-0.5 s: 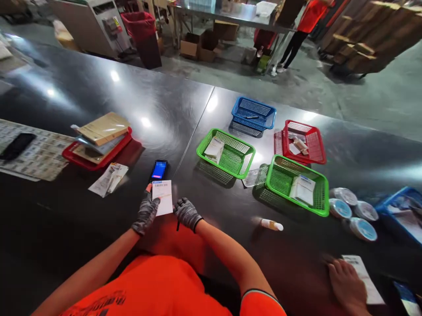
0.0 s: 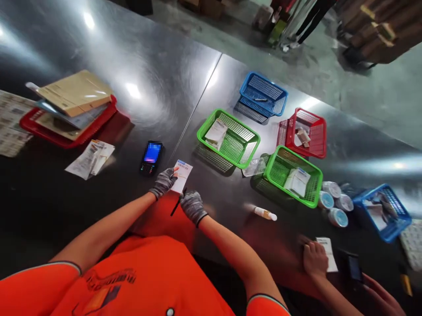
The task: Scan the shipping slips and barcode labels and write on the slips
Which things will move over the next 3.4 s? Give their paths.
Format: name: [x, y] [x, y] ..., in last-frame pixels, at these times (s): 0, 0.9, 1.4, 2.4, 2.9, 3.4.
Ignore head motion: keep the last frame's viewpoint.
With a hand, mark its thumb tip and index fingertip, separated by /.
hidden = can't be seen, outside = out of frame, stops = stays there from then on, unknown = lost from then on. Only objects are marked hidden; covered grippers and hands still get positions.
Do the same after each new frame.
black pen: [178, 203] [197, 177] [195, 182] stops
right hand: [251, 223]/[252, 226] [199, 182]/[206, 185] [182, 172]/[183, 174] [187, 172]/[186, 176] stops

